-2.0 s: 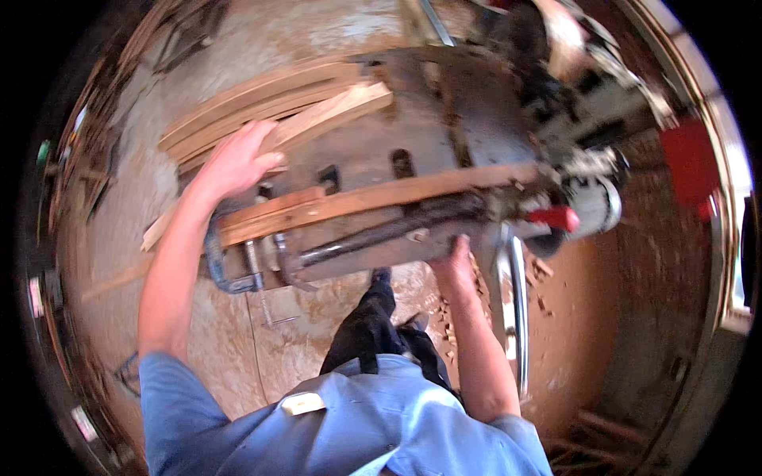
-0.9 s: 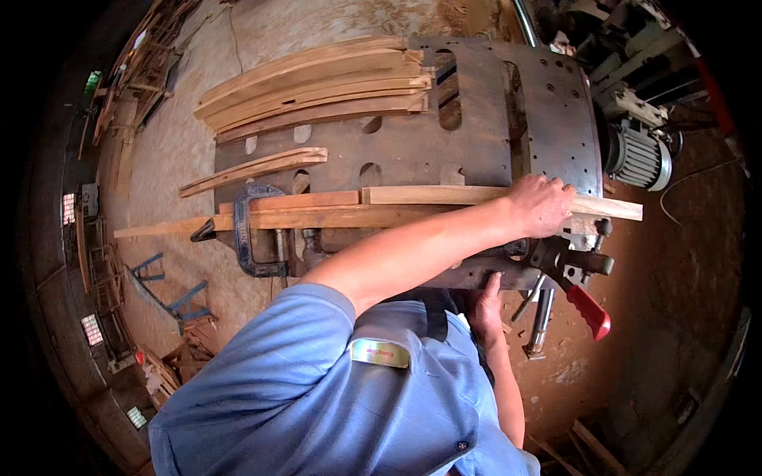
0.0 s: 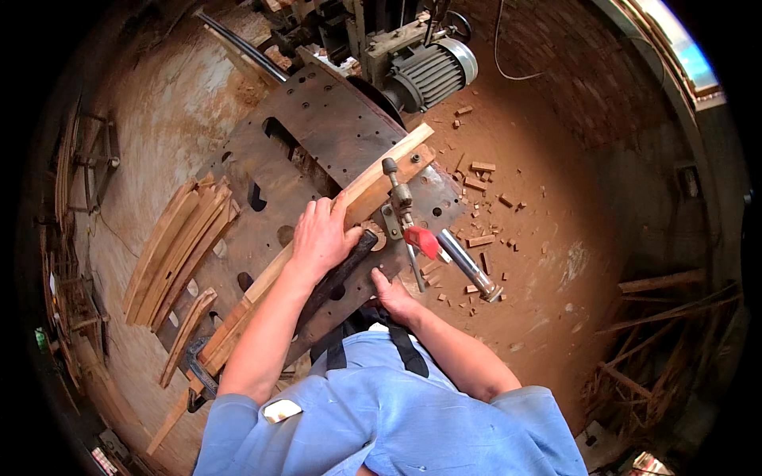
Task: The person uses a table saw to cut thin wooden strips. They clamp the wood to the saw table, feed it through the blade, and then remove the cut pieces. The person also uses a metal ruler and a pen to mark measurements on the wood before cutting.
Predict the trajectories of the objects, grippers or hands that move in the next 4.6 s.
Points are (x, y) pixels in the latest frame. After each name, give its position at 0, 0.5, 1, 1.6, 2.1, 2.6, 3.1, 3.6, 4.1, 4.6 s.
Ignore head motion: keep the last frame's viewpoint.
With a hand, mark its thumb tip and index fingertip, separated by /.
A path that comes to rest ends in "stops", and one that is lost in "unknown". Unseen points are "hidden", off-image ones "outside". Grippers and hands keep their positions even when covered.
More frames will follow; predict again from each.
curved wooden strip: (342, 205) (335, 201) (332, 201) (328, 202) (278, 203) (171, 291) (187, 295) stops
curved grooved wooden strip: (185, 333) (185, 333) (185, 333) (185, 333) (185, 333) (185, 333) (180, 328) (148, 317) (270, 258) (339, 212)
sliding metal saw table with clamped fence: (304, 220) (311, 209) (309, 212) (269, 226) (261, 244) (263, 246) (264, 247) (259, 241) (291, 233) (278, 244)
left hand: (355, 230)/(342, 194) (348, 223)/(339, 190) (343, 221)/(334, 188) (350, 195)/(333, 194) (320, 185)/(299, 190) (171, 298)/(161, 288) (182, 343)/(170, 327) (159, 347)/(139, 323) (276, 275)/(262, 258) (366, 201)/(354, 196)
right hand: (372, 268)/(362, 272) (364, 264)/(357, 264) (360, 257)/(350, 262) (369, 249)/(353, 250) (378, 241)/(361, 240) (381, 241)/(363, 240) (383, 239)/(364, 238) (380, 239)/(364, 233) (376, 252)/(364, 255) (388, 267)/(372, 277)

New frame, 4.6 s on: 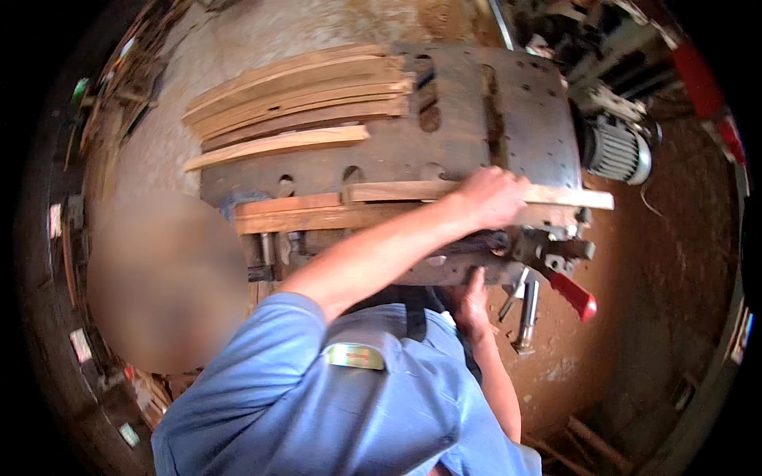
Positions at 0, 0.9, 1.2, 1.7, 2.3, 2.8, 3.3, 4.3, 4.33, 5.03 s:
curved grooved wooden strip: (486, 192) (502, 193) (503, 195) (505, 190) (505, 188) (507, 164) (299, 171) (292, 153) (293, 154) (288, 179)
sliding metal saw table with clamped fence: (399, 167) (425, 166) (431, 163) (441, 151) (439, 132) (446, 141) (396, 146) (429, 184) stops
left hand: (519, 205)/(511, 191) (502, 192)/(506, 185) (485, 226)/(503, 189) (479, 211)/(503, 181) (483, 200)/(497, 167) (480, 180)/(477, 148) (287, 185)/(276, 158) (262, 183)/(256, 159) (263, 184)/(256, 161) (272, 195)/(265, 182)
right hand: (479, 265)/(455, 260) (474, 264)/(461, 255) (467, 258)/(455, 251) (464, 245)/(455, 237) (473, 235)/(460, 227) (481, 238)/(467, 225) (493, 256)/(478, 238) (718, 292)/(713, 296) (725, 277)/(721, 280) (741, 253)/(746, 249)

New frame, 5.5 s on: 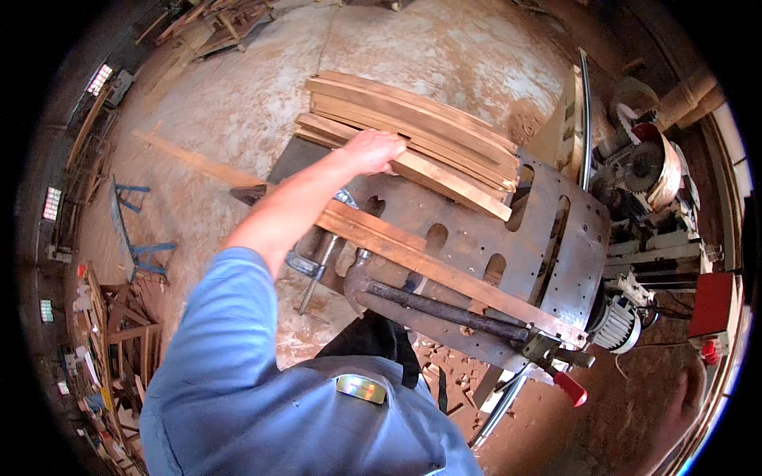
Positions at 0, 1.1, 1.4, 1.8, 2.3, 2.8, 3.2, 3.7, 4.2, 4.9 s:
curved grooved wooden strip: (405, 159) (392, 154) (394, 136) (406, 148) (384, 159) (384, 165) (386, 174) (384, 171) (282, 362) (158, 215)
stack of curved wooden strips: (414, 126) (414, 126) (414, 126) (414, 126) (402, 140) (402, 146) (406, 145) (442, 142) (477, 141) (477, 141)
left hand: (389, 169)/(394, 152) (377, 160)/(386, 148) (376, 144)/(399, 126) (381, 154)/(401, 137) (400, 93)/(407, 85) (389, 101)/(382, 111) (390, 107)/(402, 109) (299, 133)/(341, 125) (245, 292)/(274, 282) (159, 216)/(152, 196)
right hand: (684, 379)/(696, 361) (379, 201)/(386, 204) (394, 156)/(393, 173) (409, 153)/(398, 155) (391, 148)/(393, 161) (385, 152)/(383, 160) (378, 151)/(379, 160) (320, 172)/(354, 187) (231, 316)/(261, 327) (127, 231)/(138, 226)

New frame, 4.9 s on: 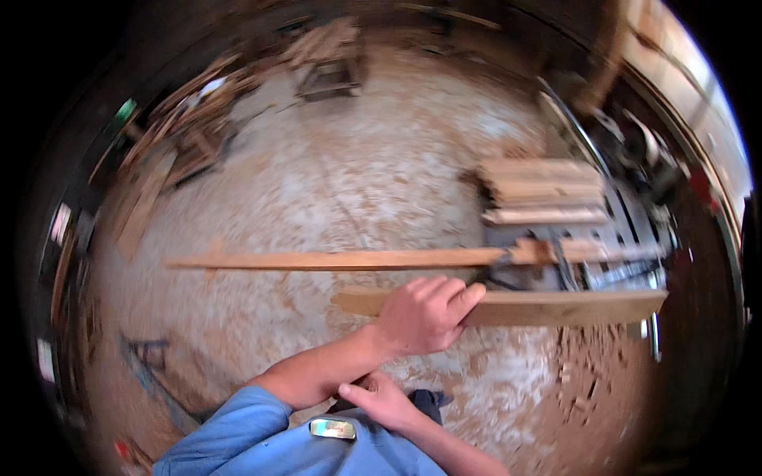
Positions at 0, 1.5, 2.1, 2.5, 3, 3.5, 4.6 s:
curved grooved wooden strip: (500, 307) (115, 278) (93, 250) (97, 218) (145, 161) (197, 108) (232, 97)
left hand: (456, 324)/(479, 290) (121, 302)/(111, 298) (83, 252)/(88, 246) (98, 215)/(101, 216) (141, 181)/(142, 177) (175, 150)/(178, 147) (204, 102)/(203, 105)
right hand: (340, 390)/(335, 379) (129, 347)/(132, 347) (100, 288)/(97, 278) (102, 254)/(101, 240) (136, 174)/(139, 166) (189, 124)/(193, 121) (225, 102)/(229, 102)

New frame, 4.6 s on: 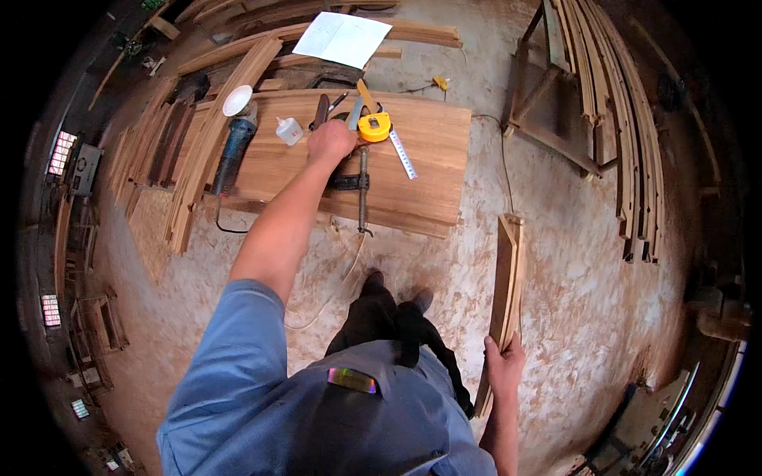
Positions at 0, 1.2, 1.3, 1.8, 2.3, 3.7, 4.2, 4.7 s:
curved grooved wooden strip: (505, 312) (480, 213) (484, 210) (490, 218) (495, 219) (490, 228) stops
short metal ruler: (354, 117) (475, 143) (478, 144) (500, 163) (491, 144) (500, 172) (501, 179) (503, 180)
left hand: (349, 135)/(339, 134) (470, 148)/(472, 152) (477, 151)/(476, 153) (498, 171)/(491, 169) (488, 157)/(493, 144) (505, 177)/(495, 176) (506, 186)/(493, 184) (508, 189)/(495, 187)
right hand: (487, 340)/(494, 337) (463, 236)/(467, 235) (467, 235)/(472, 230) (475, 241)/(481, 231) (481, 245)/(485, 237) (471, 250)/(481, 242) (469, 256)/(480, 249) (470, 258)/(482, 250)

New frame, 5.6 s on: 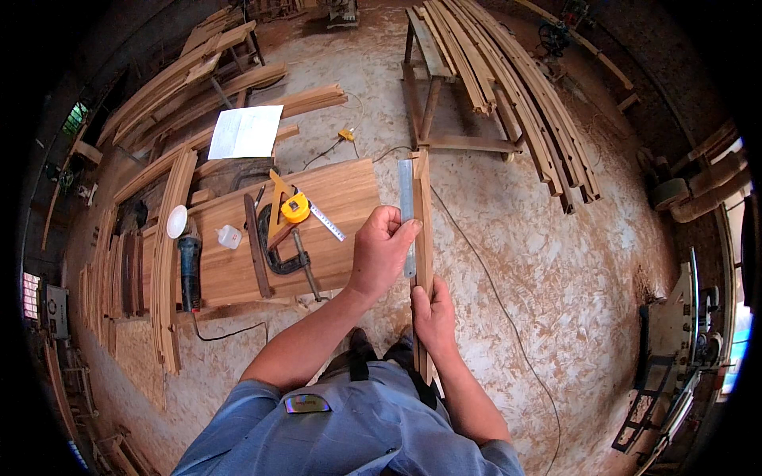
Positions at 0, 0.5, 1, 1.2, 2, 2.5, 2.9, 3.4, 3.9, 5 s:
curved grooved wooden strip: (424, 262) (423, 262) (421, 261) (421, 261) (418, 244) (503, 316) (531, 384) (571, 458) (616, 454) (656, 450)
short metal ruler: (408, 219) (405, 220) (404, 220) (403, 219) (306, 314) (334, 253) (330, 218) hidden hidden hidden
left hand: (415, 223)/(404, 226) (411, 224)/(401, 227) (409, 225)/(399, 228) (409, 225)/(397, 228) (312, 315)/(309, 316) (335, 251)/(333, 254) (335, 225)/(325, 218) (494, 405)/(514, 388) (572, 440)/(578, 432) (646, 422)/(645, 415)
right hand: (415, 290)/(424, 278) (412, 292)/(421, 280) (418, 290)/(421, 278) (417, 289)/(420, 280) (410, 251)/(413, 255) (492, 316)/(496, 320) (512, 389)/(523, 388) (573, 455)/(570, 450) (609, 449)/(609, 446) (644, 457)/(639, 462)

